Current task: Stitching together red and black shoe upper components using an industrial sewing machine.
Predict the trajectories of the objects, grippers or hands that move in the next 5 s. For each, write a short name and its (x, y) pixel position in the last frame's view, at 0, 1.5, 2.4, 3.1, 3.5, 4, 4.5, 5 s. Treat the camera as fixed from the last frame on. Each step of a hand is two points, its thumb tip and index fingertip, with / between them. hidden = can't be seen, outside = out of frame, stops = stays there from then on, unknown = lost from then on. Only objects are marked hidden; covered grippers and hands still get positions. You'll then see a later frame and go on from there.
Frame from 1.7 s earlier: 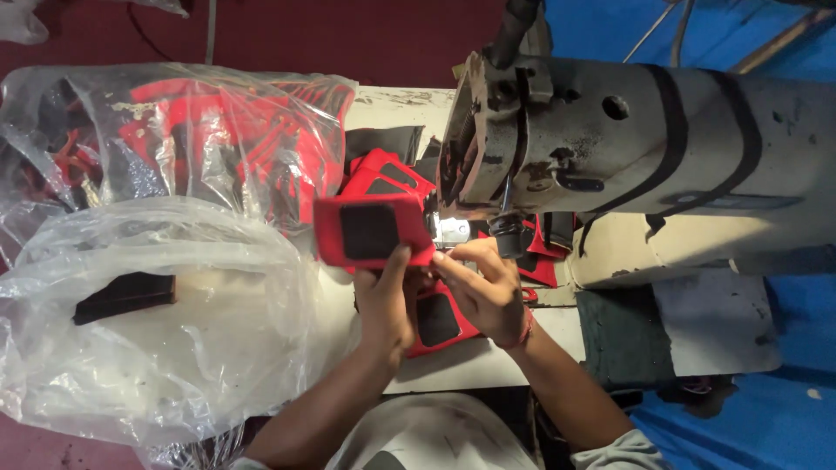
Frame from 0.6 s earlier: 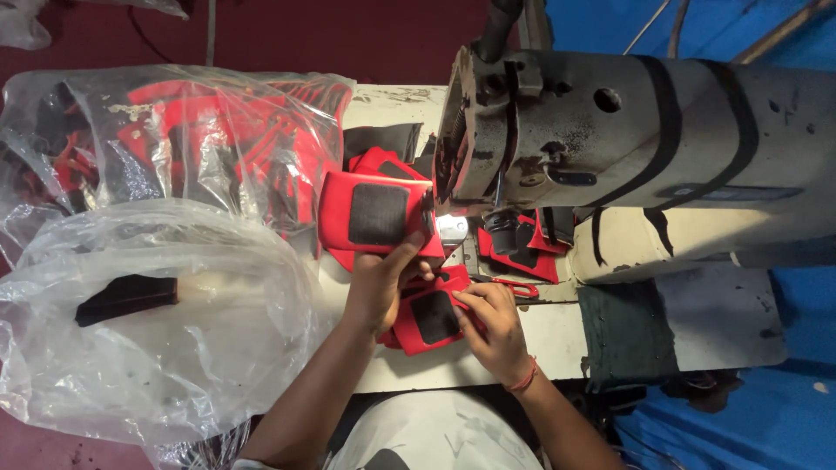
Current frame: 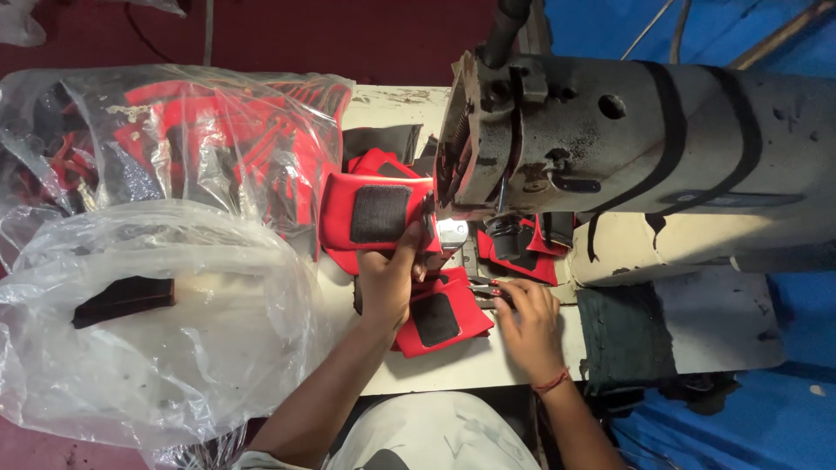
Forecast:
red shoe upper piece with black patch: (379, 214) (371, 184) (372, 193) (369, 195) (365, 193) (372, 190) (365, 198) (369, 197)
red-handled thread snips: (496, 290) hidden hidden hidden hidden (514, 297) (513, 289) (513, 289)
left hand: (416, 228)/(421, 237) (411, 189)/(410, 181) (431, 201)/(423, 192) (429, 211)/(419, 189) (418, 211)/(416, 180) (374, 223)/(391, 225) (379, 218)/(386, 215) (349, 214)/(357, 201)
right hand: (497, 303)/(502, 285) (507, 229)/(508, 229) (488, 229)/(494, 235) (513, 255)/(514, 227) (493, 232)/(488, 228) (494, 300)/(494, 279) (486, 299)/(488, 278) (487, 298)/(490, 277)

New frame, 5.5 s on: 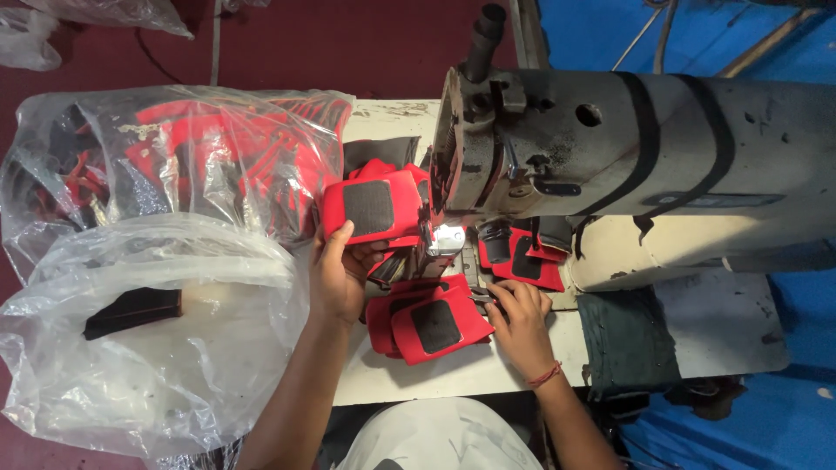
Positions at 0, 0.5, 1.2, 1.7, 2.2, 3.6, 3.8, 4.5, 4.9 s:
red shoe upper piece with black patch: (370, 208) (428, 308) (410, 307) (408, 301) (408, 298) (479, 275) (478, 271) (470, 242) (450, 226)
left hand: (347, 227)/(350, 209) (454, 365)/(459, 341) (388, 291)/(390, 264) (393, 274)/(392, 250) (391, 270)/(393, 247) (430, 278)/(424, 263) (426, 278)/(420, 270) (416, 246)/(412, 248) (410, 217)/(409, 204)
right hand: (487, 307)/(490, 285) (470, 312)/(464, 278) (446, 324)/(446, 279) (440, 315)/(441, 273) (441, 312)/(443, 269) (511, 293)/(538, 248) (510, 290)/(536, 248) (503, 249)/(518, 207) (501, 227)/(513, 201)

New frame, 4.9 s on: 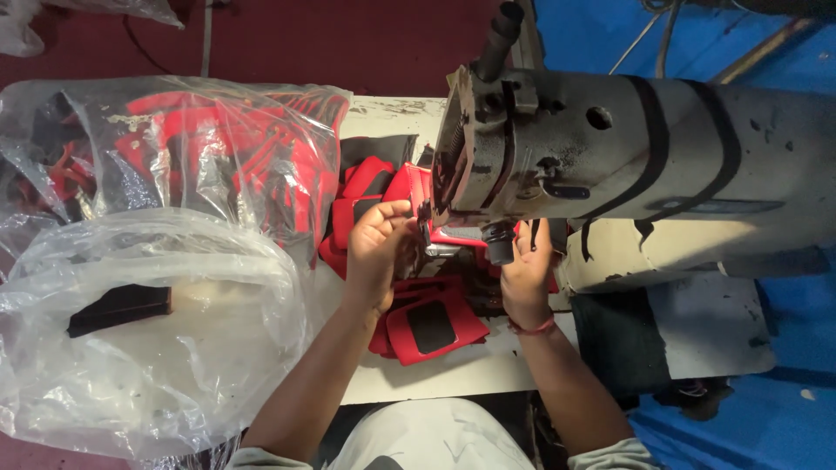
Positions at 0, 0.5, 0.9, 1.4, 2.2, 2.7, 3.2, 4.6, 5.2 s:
red shoe upper piece with black patch: (451, 230) (425, 207) (405, 189) (388, 206) (390, 208) (375, 257) (378, 250) (374, 210) (368, 220)
left hand: (411, 220)/(410, 207) (416, 211)/(420, 216) (405, 227)/(415, 225) (404, 251)/(403, 239) (372, 228)/(393, 229) (400, 281)/(388, 248) (405, 271)/(389, 243) (394, 225)/(403, 235) (383, 232)/(392, 237)
right hand: (501, 232)/(514, 206) (493, 233)/(495, 228) (484, 252)/(500, 222) (441, 319)/(444, 296) (437, 322)/(439, 306) stops

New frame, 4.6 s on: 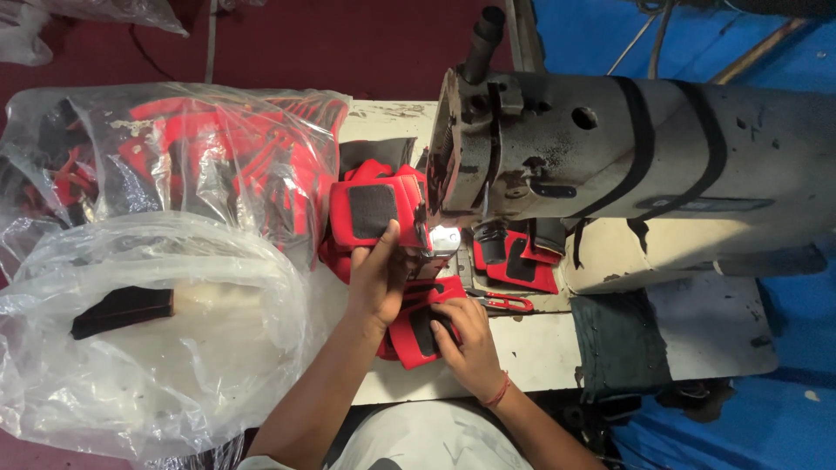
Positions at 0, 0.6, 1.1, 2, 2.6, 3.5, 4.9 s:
red shoe upper piece with black patch: (374, 211) (368, 222) (370, 273) (474, 286) (474, 256) (429, 214) (381, 205)
left hand: (393, 226)/(402, 236) (383, 233)/(392, 238) (374, 313)/(376, 309) (423, 278)/(418, 277) (416, 269)/(415, 263) (404, 221)/(400, 205) (405, 240)/(401, 238)
right hand: (435, 326)/(436, 308) (435, 328)/(436, 309) (454, 334)/(451, 304) (504, 310)/(528, 265) (503, 272)/(524, 228) (498, 224)/(504, 217) (430, 319)/(431, 304)

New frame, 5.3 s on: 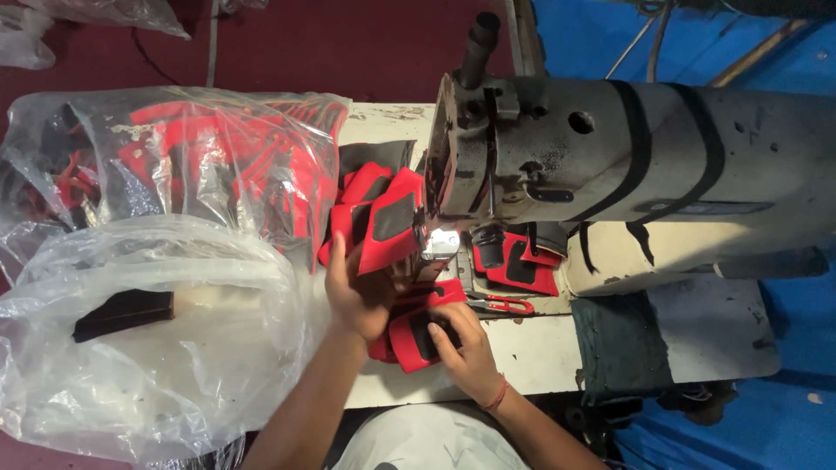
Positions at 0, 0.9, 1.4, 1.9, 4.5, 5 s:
red shoe upper piece with black patch: (392, 219) (377, 256) (378, 265) (375, 250) (393, 160) (383, 167)
left hand: (339, 239)/(382, 238) (381, 275)/(386, 264) (388, 284)/(388, 272) (390, 272)/(384, 257) (410, 179)/(412, 167) (399, 188)/(401, 172)
right hand: (433, 327)/(433, 311) (430, 327)/(431, 312) (429, 326)/(429, 310) (593, 300)/(616, 290) unknown

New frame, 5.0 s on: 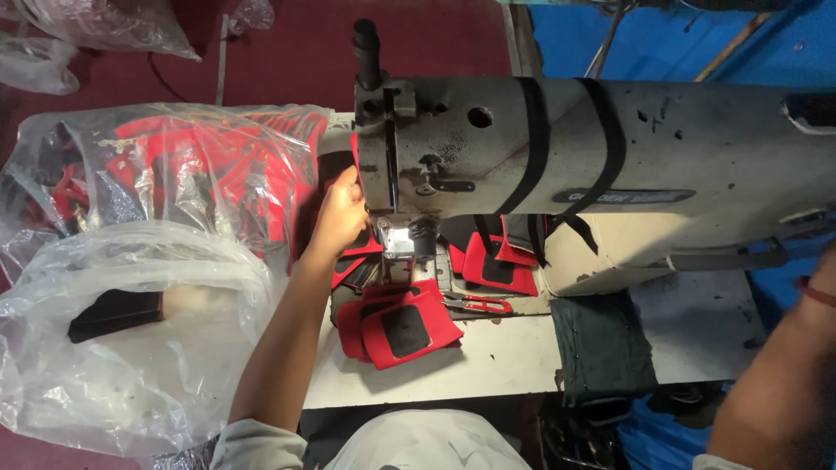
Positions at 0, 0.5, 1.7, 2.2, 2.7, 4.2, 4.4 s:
red shoe upper piece with black patch: (341, 167) (348, 189) (280, 165) (280, 165) (280, 165) hidden hidden
red shoe upper piece with black patch: (408, 330) (408, 330) (323, 265) (336, 221) (333, 221) (337, 194) (337, 195)
left hand: (378, 192)/(380, 177) (364, 235)/(334, 205) (353, 284)/(359, 274) (366, 244)/(372, 242) (364, 237)/(375, 244) (370, 208)/(364, 191) (369, 209)/(364, 191)

